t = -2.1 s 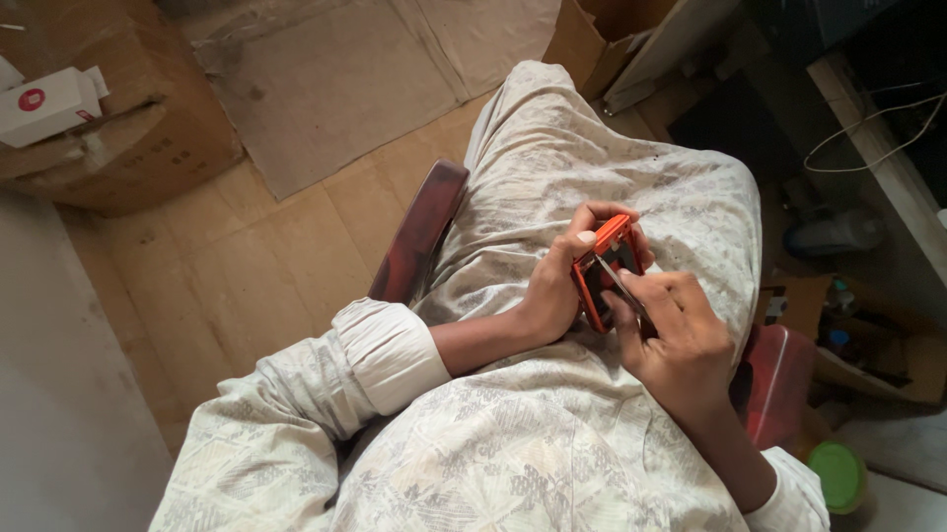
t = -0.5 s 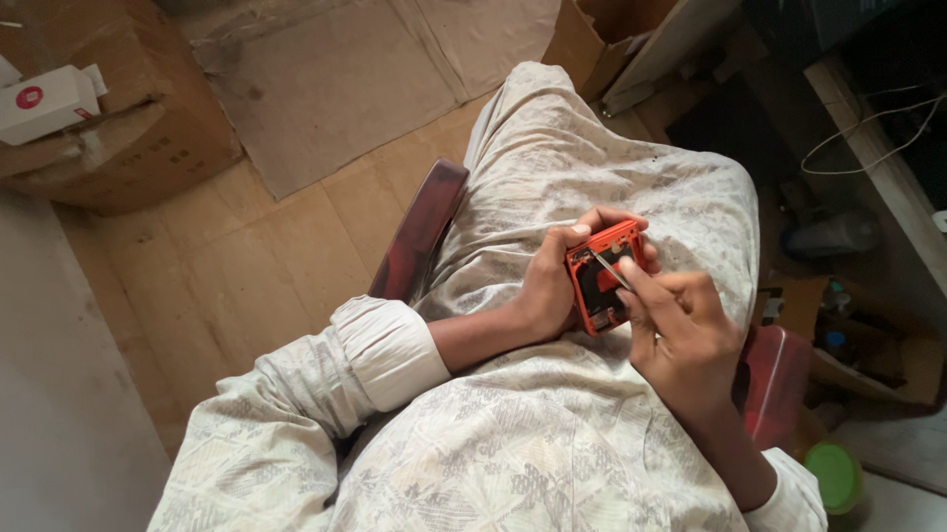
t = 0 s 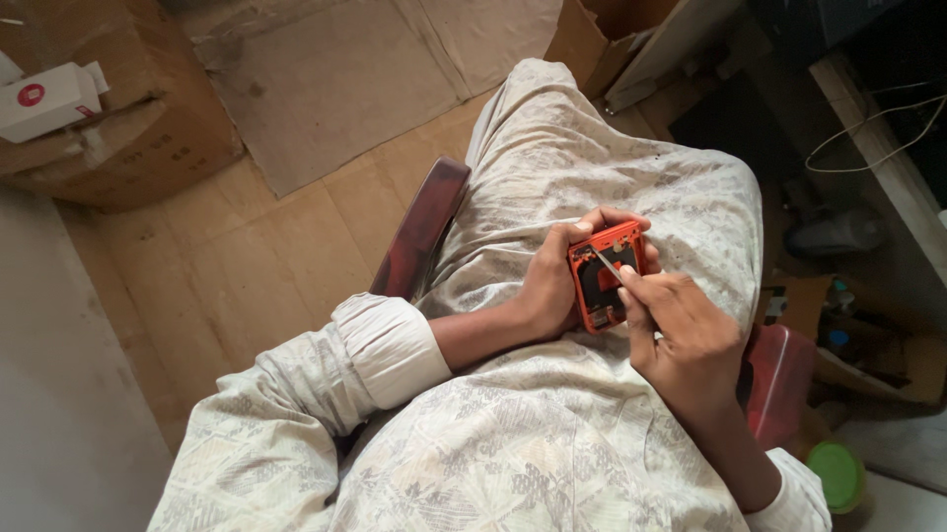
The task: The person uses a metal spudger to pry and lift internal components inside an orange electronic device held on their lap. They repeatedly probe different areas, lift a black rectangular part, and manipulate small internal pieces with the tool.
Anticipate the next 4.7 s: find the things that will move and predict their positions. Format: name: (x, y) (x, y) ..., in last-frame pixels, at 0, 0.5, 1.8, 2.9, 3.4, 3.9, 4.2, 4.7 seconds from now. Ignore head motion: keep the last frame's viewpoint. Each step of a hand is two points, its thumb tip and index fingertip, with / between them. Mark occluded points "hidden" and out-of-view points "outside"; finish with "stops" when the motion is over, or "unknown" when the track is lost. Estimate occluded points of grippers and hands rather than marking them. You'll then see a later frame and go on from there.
left hand: (586, 227)/(639, 227) (587, 232)/(640, 226) (579, 229)/(622, 213) (582, 225)/(623, 211) (579, 226)/(621, 211) (579, 225)/(618, 212) (577, 224)/(623, 217) (584, 224)/(626, 212)
right hand: (626, 289)/(625, 271) (623, 297)/(635, 280) (613, 298)/(639, 287) (616, 284)/(630, 273) (618, 290)/(629, 269) (613, 289)/(622, 264) (616, 289)/(627, 272) (617, 290)/(632, 279)

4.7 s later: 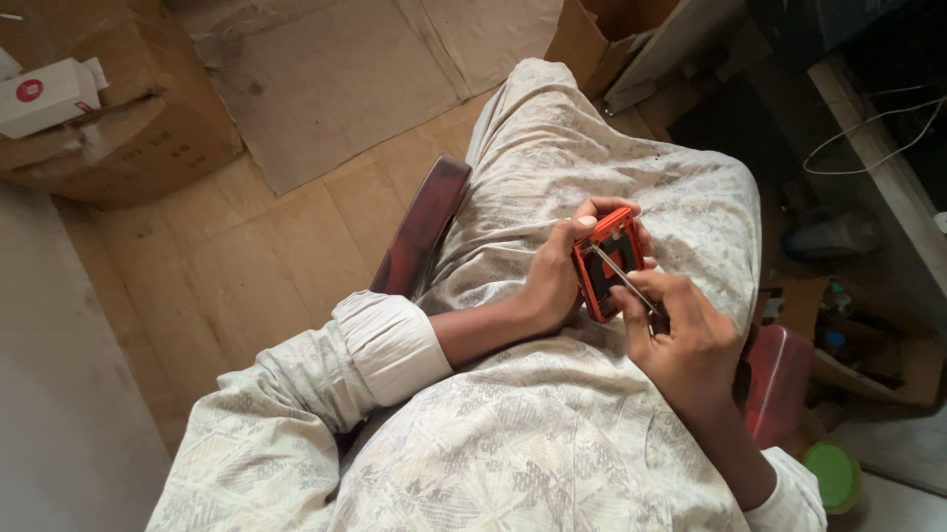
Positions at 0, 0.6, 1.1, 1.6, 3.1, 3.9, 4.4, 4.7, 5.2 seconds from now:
orange electronic device: (608, 263) (608, 263) (606, 265) (603, 268) (605, 260) (603, 260) (600, 262) (598, 261) (552, 239)
metal spudger: (629, 284) (620, 273) (619, 274) (618, 273) (617, 273) (612, 272) (598, 288) (613, 277) (679, 273)
left hand: (589, 223)/(631, 211) (590, 219)/(629, 209) (587, 223)/(626, 213) (587, 222)/(626, 214) (584, 219)/(626, 205) (582, 220)/(623, 206) (584, 218)/(625, 206) (579, 211)/(629, 205) (584, 178)/(596, 217)
right hand: (623, 289)/(638, 278) (626, 287)/(637, 279) (626, 285)/(633, 276) (624, 282)/(632, 273) (621, 281)/(632, 268) (617, 284)/(619, 264) (604, 290)/(614, 274) (615, 286)/(628, 274) (669, 282)/(690, 269)

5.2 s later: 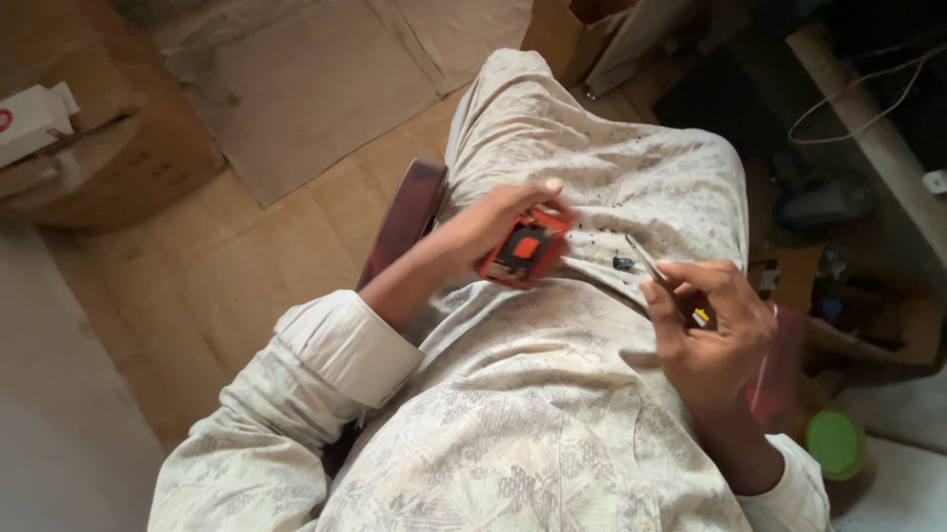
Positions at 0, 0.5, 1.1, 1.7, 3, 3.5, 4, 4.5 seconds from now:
orange electronic device: (527, 247) (507, 255) (518, 261) (530, 267) (522, 267) stops
metal spudger: (656, 272) (669, 279) (672, 289) (700, 301) (667, 285) (677, 295) (670, 296) (687, 305)
yellow-handled blade tool: (700, 316) (700, 316) (700, 316) (700, 316) hidden (703, 308) (736, 361) (679, 314)
left hand: (555, 181)/(572, 218) (552, 193)/(556, 216) (587, 274)/(597, 254) (567, 244)/(568, 217) (679, 307)/(688, 302) (679, 314)/(698, 303) (661, 323)/(693, 302) (686, 326)/(711, 307)
right hand: (646, 282)/(666, 268) (668, 289)/(680, 276) (667, 294)/(681, 279) (702, 317)/(718, 299) (697, 309)/(702, 290) (708, 323)/(716, 313) (736, 327)/(733, 307) (707, 336)/(705, 321)

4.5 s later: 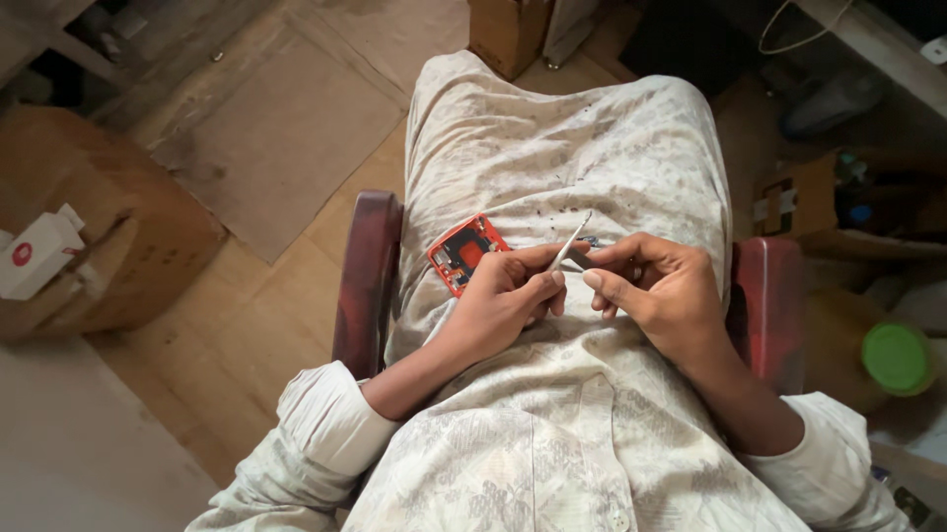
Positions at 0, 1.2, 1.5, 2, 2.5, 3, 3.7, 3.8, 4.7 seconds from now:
metal spudger: (562, 253) (568, 251) (561, 247) (563, 248) (583, 251) (564, 246) (586, 259) (591, 263) (581, 264)
yellow-handled blade tool: (583, 262) (583, 265) (582, 262) (577, 264) hidden hidden hidden hidden (623, 243)
left hand: (562, 273)/(589, 249) (565, 276)/(585, 238) (557, 273)/(578, 237) (560, 274)/(581, 233) (578, 260)/(577, 270) (557, 255)/(553, 287) (573, 276)/(573, 270) (579, 278)/(580, 267) (566, 281)/(564, 270)
right hand: (592, 277)/(591, 263) (591, 277)/(591, 268) (591, 276)/(592, 268) (587, 274)/(587, 267) (601, 255)/(593, 261) (789, 138)/(766, 168) (628, 272)/(609, 239) (623, 265)/(612, 251) (668, 244)/(692, 254)

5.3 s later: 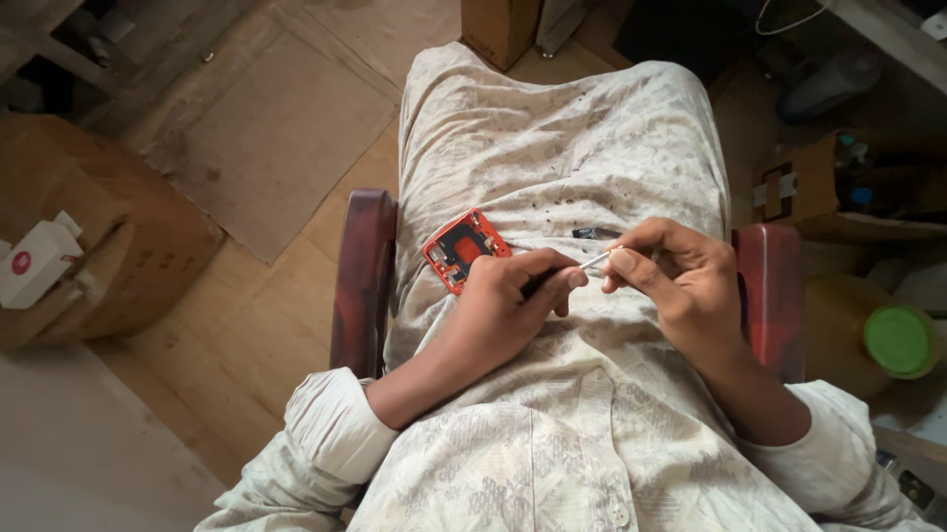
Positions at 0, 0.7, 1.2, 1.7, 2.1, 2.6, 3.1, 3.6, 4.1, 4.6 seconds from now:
orange electronic device: (466, 251) (466, 251) (475, 253) (478, 257) (479, 248) (481, 254) (481, 239) (476, 212) (523, 250) (515, 240)
metal spudger: (589, 263) (590, 252) (674, 233) (663, 239) (659, 239) (638, 316) (645, 313) (648, 316) hidden hidden
left hand: (575, 281)/(575, 282) (566, 266)/(582, 290) (471, 221)/(453, 199) (466, 230)/(450, 217) (465, 227)/(450, 219) (473, 230)/(461, 234) (474, 214)/(467, 214) (435, 173)/(459, 184) (453, 199)/(548, 222) (441, 193)/(521, 195)
right hand: (620, 257)/(613, 257) (608, 256)/(604, 242) (705, 211)/(669, 223) (691, 223)/(647, 230) (681, 208)/(650, 239) (692, 212)/(661, 255) (703, 204)/(667, 254) (699, 205)/(672, 266) (705, 201)/(674, 271) (689, 212)/(686, 223)

